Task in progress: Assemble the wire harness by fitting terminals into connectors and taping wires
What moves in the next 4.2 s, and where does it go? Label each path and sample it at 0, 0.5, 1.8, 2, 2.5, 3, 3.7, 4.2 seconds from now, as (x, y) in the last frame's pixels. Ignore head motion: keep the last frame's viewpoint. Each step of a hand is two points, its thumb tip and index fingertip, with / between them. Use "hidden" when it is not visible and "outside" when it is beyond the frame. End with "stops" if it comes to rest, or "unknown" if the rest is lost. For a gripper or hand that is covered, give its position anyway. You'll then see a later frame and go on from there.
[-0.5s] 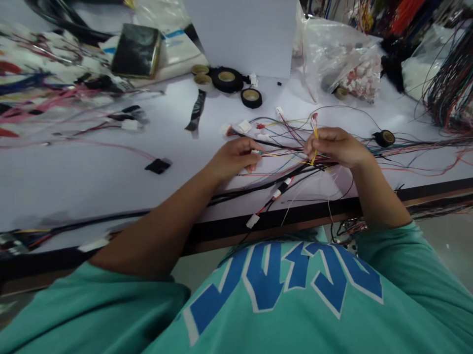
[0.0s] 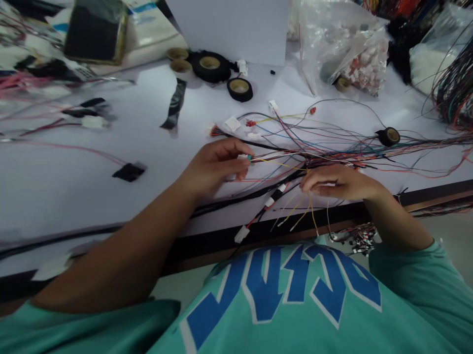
white and teal connector: (246, 157) (255, 164) (265, 147) stops
left hand: (257, 165)/(251, 157) (262, 170)/(258, 160) (297, 169)/(293, 166) (290, 164)/(293, 168) (275, 164)/(277, 159) (296, 156)/(304, 159) stops
right hand: (311, 191)/(302, 197) (311, 164)/(302, 166) (315, 159)/(309, 158) (312, 157)/(308, 158) (310, 155)/(305, 157) (310, 156)/(304, 155) (313, 155)/(309, 157) (310, 156)/(305, 155)

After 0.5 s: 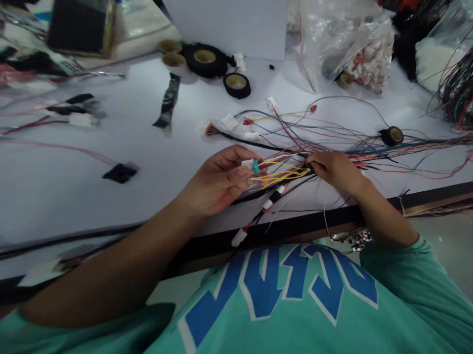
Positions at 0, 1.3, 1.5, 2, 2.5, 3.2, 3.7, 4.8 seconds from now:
white and teal connector: (252, 166) (262, 147) stops
left hand: (259, 174)/(255, 163) (296, 170)/(292, 167) (290, 165)/(293, 169) (274, 164)/(277, 159) (296, 156)/(304, 159) (297, 159)/(301, 161) (297, 158)/(301, 161) (295, 160)/(297, 162)
right hand: (311, 165)/(302, 167) (316, 159)/(309, 158) (313, 157)/(308, 157) (311, 155)/(305, 157) (310, 156)/(304, 155) (313, 155)/(309, 157) (311, 157)/(305, 155) (308, 156)/(305, 156)

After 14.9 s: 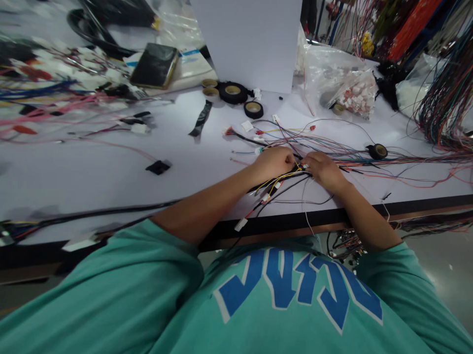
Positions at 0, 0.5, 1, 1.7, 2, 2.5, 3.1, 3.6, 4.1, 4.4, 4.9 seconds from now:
right hand: (305, 167)/(297, 165) (303, 166)/(296, 163) (303, 164)/(298, 163) (300, 165)/(297, 161) (301, 166)/(294, 158) (299, 161)/(296, 153) (292, 163)/(297, 162) (290, 163)/(297, 164) (290, 164)/(297, 161) (292, 164)/(291, 158) (297, 166)/(291, 159)

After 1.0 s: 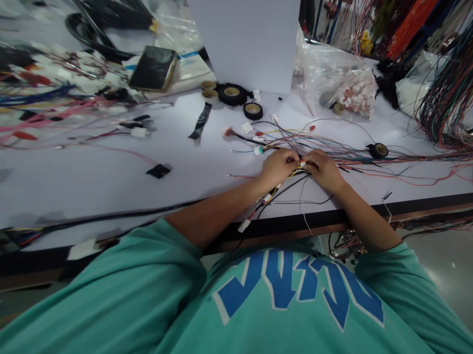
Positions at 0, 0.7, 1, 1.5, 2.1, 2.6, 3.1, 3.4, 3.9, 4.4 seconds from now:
left hand: (296, 164)/(299, 165) (297, 163)/(296, 165) (298, 163)/(295, 165) (296, 163)/(294, 166) (290, 163)/(293, 168) stops
right hand: (303, 165)/(299, 163) (301, 166)/(298, 162) (302, 167)/(295, 159) (299, 162)/(296, 153) (293, 164)/(297, 163) (290, 164)/(298, 165) (291, 165)/(297, 161) (292, 164)/(292, 159) (297, 167)/(291, 160) (298, 165)/(293, 159)

